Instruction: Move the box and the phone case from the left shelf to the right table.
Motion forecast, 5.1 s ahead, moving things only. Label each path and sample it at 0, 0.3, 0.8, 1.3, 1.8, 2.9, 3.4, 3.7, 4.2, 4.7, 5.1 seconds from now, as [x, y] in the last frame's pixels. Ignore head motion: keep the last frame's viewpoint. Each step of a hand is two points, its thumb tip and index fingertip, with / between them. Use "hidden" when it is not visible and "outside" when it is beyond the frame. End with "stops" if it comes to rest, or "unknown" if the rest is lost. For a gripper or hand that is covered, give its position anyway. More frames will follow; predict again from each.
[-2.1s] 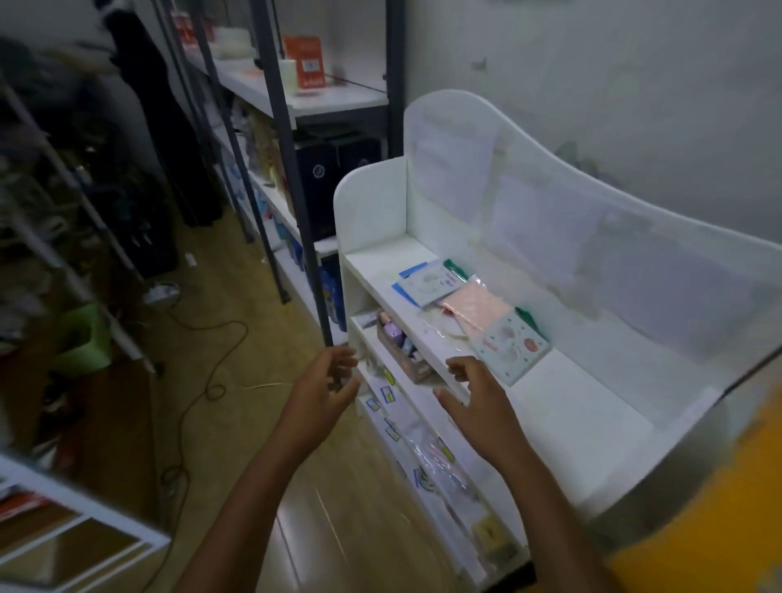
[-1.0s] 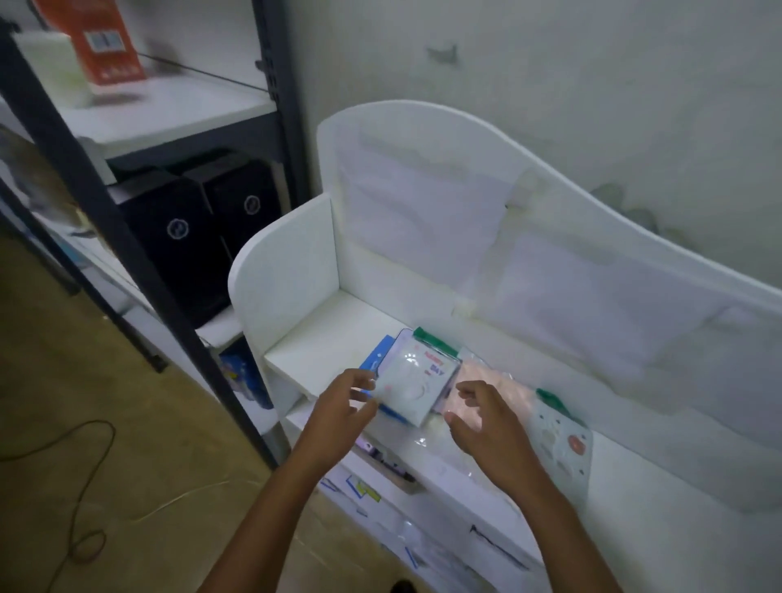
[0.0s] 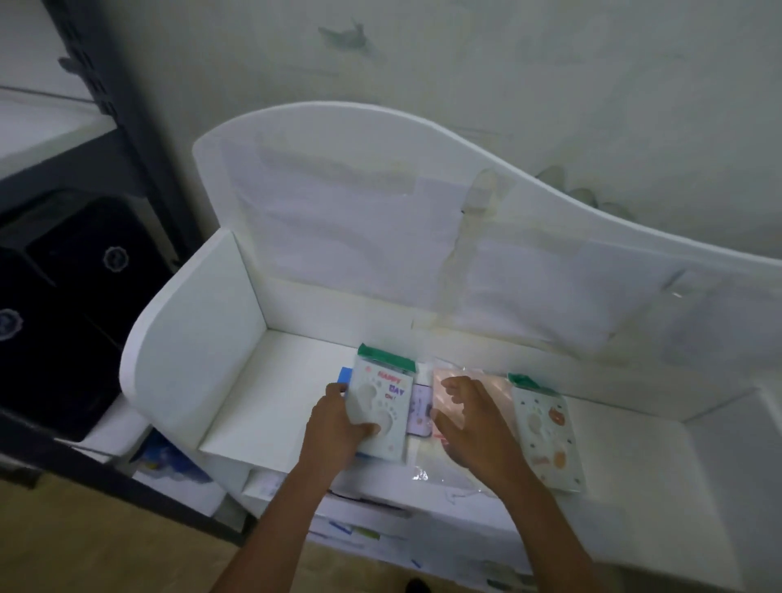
pale green Happy Day footprint box: [380, 403] [315, 385] [268, 381] [270, 377] [313, 375] outside outside outside outside outside outside
purple cartoon phone case: [371, 396] [371, 396] [366, 391] [367, 393] [400, 407] outside outside outside outside outside outside
left hand: [378, 428]/[347, 391] [303, 394]/[294, 388] [251, 399]/[251, 388] [252, 396]/[249, 385] [296, 393]/[296, 383] outside outside outside outside outside outside
right hand: [434, 410]/[442, 385] [416, 416]/[424, 396] [341, 416]/[396, 398] [360, 418]/[383, 400] [446, 413]/[454, 397] outside outside outside outside outside outside

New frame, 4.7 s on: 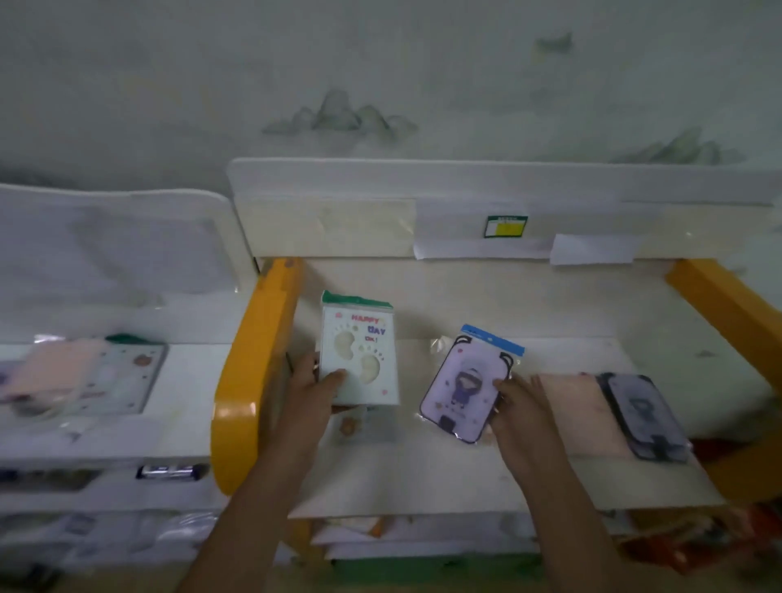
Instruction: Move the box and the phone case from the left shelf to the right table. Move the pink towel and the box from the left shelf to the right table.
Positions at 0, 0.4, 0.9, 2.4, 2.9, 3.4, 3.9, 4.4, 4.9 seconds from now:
pale green Happy Day footprint box: [359, 350] [356, 386] [364, 394] stops
purple cartoon phone case: [466, 386] [463, 399] [463, 400] [654, 415] [644, 411] [657, 417] [657, 417] hidden hidden
left hand: [342, 375]/[339, 352] [343, 411]/[337, 391] [346, 417]/[337, 400] [592, 386]/[581, 362] [576, 385]/[565, 363] [503, 417]/[496, 391] [267, 568]/[259, 527] outside outside
right hand: [492, 384]/[481, 374] [479, 404]/[475, 392] [483, 396]/[481, 390] [684, 410]/[688, 403] [650, 410]/[667, 404] [568, 412]/[570, 385] [352, 514]/[352, 475] outside/[27, 571] outside

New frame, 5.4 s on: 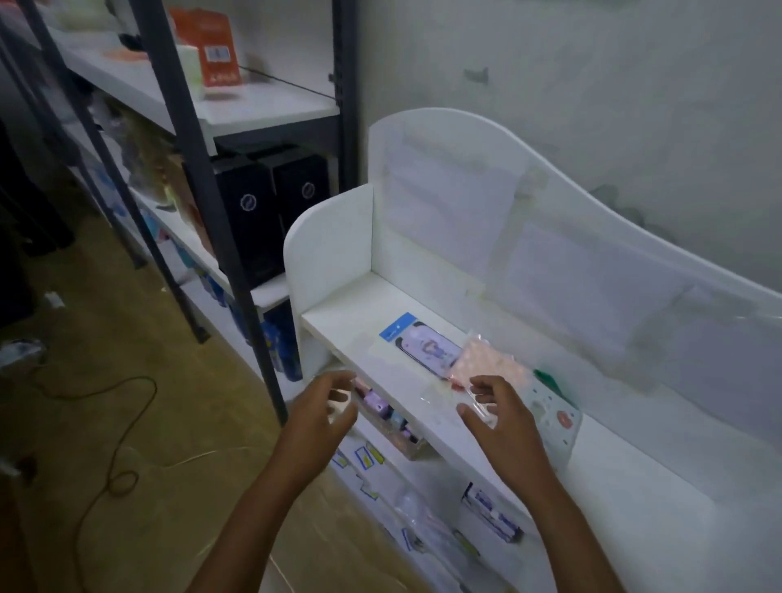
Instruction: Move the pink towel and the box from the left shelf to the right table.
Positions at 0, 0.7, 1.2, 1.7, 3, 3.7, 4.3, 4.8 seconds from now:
pink quilted towel pack: [489, 368] [489, 368] [491, 376] [478, 357] [446, 352] [474, 369] [661, 502] outside
pale green bear footprint box: [550, 422] [550, 422] [550, 422] [550, 422] [541, 429] [580, 455] outside outside
left hand: [354, 403]/[355, 379] [451, 362]/[450, 349] [482, 385]/[452, 366] [462, 354]/[452, 341] [427, 357]/[439, 344] [448, 368]/[456, 354] [619, 513]/[625, 485] outside
right hand: [461, 408]/[472, 386] [531, 384]/[546, 369] [556, 394]/[571, 380] [563, 403]/[579, 392] [507, 438]/[560, 456] [603, 500]/[605, 482] outside unknown

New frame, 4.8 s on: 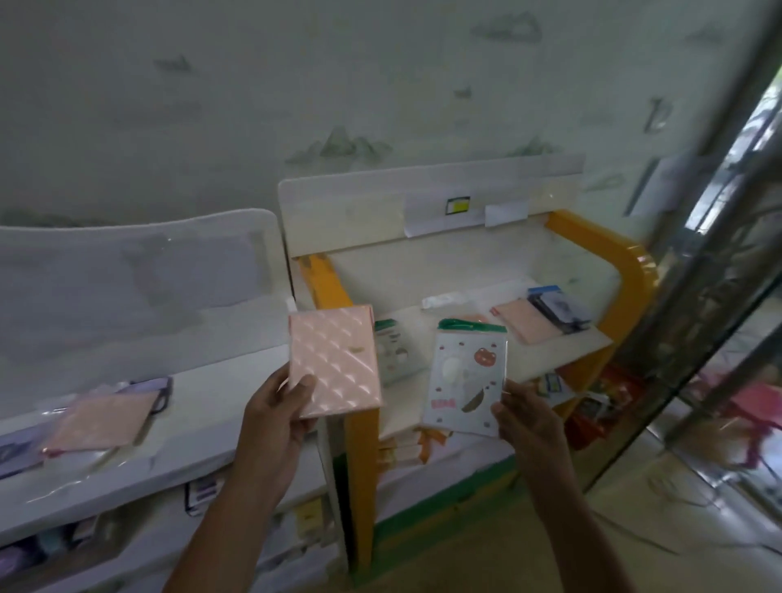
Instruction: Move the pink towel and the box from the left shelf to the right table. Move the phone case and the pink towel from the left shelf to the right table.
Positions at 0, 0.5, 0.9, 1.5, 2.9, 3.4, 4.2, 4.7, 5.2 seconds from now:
pink quilted towel pack: [335, 361] [357, 297] [335, 280] [341, 305] [448, 323] [502, 318] [520, 325] [522, 319] [522, 319]
pale green bear footprint box: [466, 378] [458, 327] [420, 309] [401, 339] [389, 346] stops
left hand: [310, 381]/[310, 363] [341, 302]/[337, 289] [330, 282]/[322, 272] [360, 309]/[345, 302] [464, 326]/[454, 315] [521, 315]/[507, 308] [537, 318]/[516, 309] [510, 346]/[500, 332] [413, 498]/[393, 484]
right hand: [496, 409]/[496, 389] [484, 347]/[487, 328] [446, 320]/[445, 301] [426, 337]/[419, 327] [532, 331]/[530, 314] [580, 309]/[578, 296] [571, 303]/[565, 290] [537, 319]/[529, 304] [448, 419]/[432, 396]

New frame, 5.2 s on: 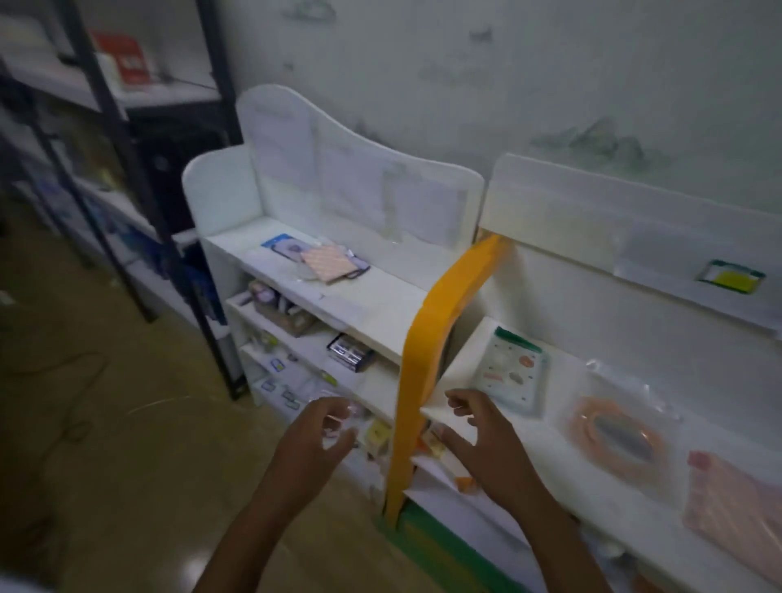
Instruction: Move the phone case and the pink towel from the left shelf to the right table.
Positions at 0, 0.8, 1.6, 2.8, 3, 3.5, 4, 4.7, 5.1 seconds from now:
purple cartoon phone case: [291, 248] [291, 248] [291, 248] [291, 248] [293, 249] [296, 251] [289, 240] [268, 230] [264, 233]
left hand: [354, 432]/[352, 407] [229, 313]/[227, 300] [239, 237]/[241, 230] [281, 247]/[266, 239] [280, 248]/[268, 240] [282, 246]/[273, 245] [267, 223]/[268, 226] [256, 213]/[263, 217] [253, 219]/[260, 220]
right hand: [437, 423]/[445, 396] [292, 300]/[296, 289] [278, 244]/[285, 235] [306, 243]/[313, 233] [305, 245]/[313, 236] [308, 242]/[313, 232] [316, 246]/[323, 238] [318, 264]/[341, 256] [310, 268]/[345, 260]

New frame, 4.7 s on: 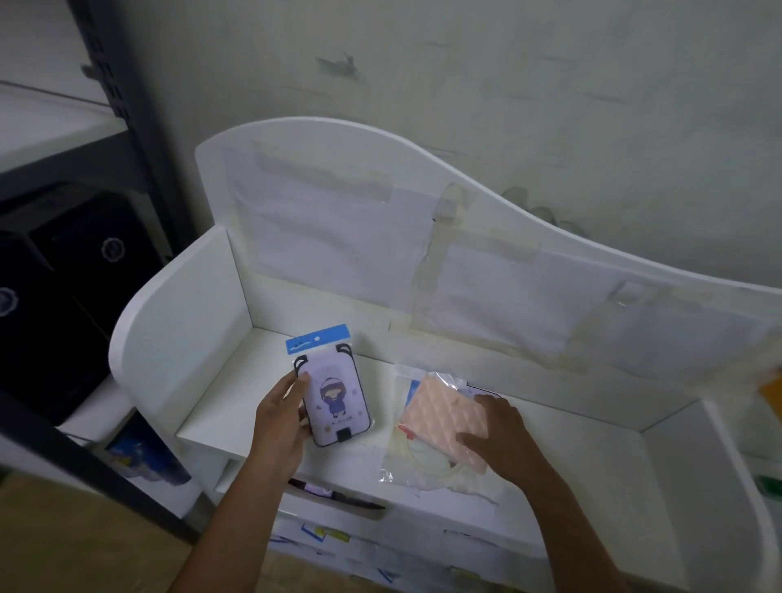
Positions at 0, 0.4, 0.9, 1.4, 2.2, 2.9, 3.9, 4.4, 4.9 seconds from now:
purple cartoon phone case: [332, 394] [328, 405] [354, 397] [459, 417] outside outside outside outside outside
pink quilted towel pack: [445, 422] [449, 421] [468, 437] [611, 469] outside hidden outside outside outside
left hand: [306, 374]/[314, 371] [308, 391]/[311, 380] [342, 408]/[340, 381] [442, 428]/[437, 395] outside outside outside outside outside
right hand: [457, 440]/[473, 402] [446, 450]/[484, 411] [513, 446]/[508, 441] [641, 515]/[644, 502] outside unknown

